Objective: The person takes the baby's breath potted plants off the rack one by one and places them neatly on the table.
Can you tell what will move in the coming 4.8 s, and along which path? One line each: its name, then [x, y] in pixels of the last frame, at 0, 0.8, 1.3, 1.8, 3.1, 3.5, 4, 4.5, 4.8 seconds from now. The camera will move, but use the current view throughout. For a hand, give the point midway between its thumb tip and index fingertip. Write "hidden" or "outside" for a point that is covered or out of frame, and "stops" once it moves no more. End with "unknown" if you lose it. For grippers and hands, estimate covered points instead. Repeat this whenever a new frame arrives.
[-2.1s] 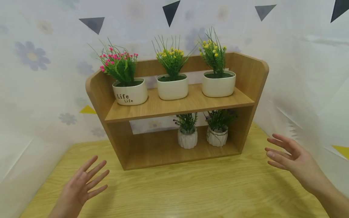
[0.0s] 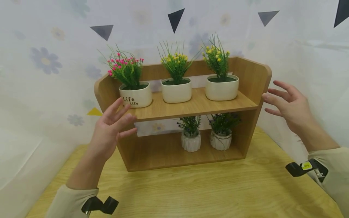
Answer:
pink-flowered plant in white oval pot: [133, 85] [133, 85] [133, 85] [133, 85] [137, 84] [139, 84] [134, 92] [131, 112] [124, 126]
left hand: [128, 106] [127, 92] [127, 89] [132, 88] [137, 89] [139, 90] [137, 101] [133, 123] [127, 137]
right hand: [272, 89] [260, 87] [260, 88] stops

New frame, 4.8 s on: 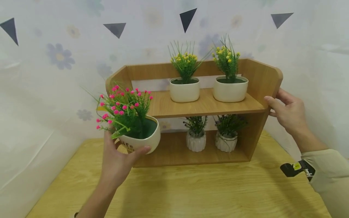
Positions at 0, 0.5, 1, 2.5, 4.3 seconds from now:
pink-flowered plant in white oval pot: [133, 122] [113, 144] [87, 160] [65, 181] [63, 182]
left hand: [135, 133] [117, 152] [90, 167] [67, 189] [70, 202]

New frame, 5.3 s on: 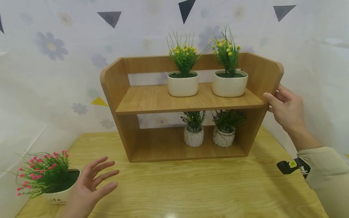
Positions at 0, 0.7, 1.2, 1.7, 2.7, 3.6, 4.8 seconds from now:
left hand: [112, 168] [139, 135] [153, 109] [167, 80] [176, 74] [177, 77] [170, 78]

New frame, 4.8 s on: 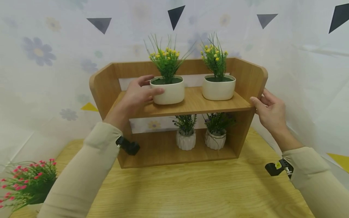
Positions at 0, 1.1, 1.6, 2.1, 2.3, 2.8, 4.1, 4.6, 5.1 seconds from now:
yellow-flowered plant in white oval pot: [167, 77] [146, 86] [134, 97] [119, 118] [114, 129] [107, 157] [105, 179] [101, 178] [98, 179]
left hand: [161, 82] [138, 94] [126, 105] [113, 128] [108, 140] [101, 166] [96, 186] [92, 186] [90, 187]

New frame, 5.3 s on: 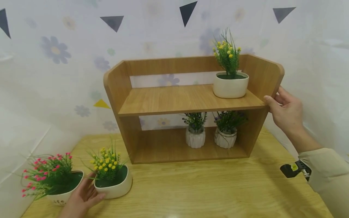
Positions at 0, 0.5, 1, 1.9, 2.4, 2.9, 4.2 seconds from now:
left hand: [102, 182] [93, 193] [115, 194] [155, 162] [182, 130] [209, 94] [226, 82]

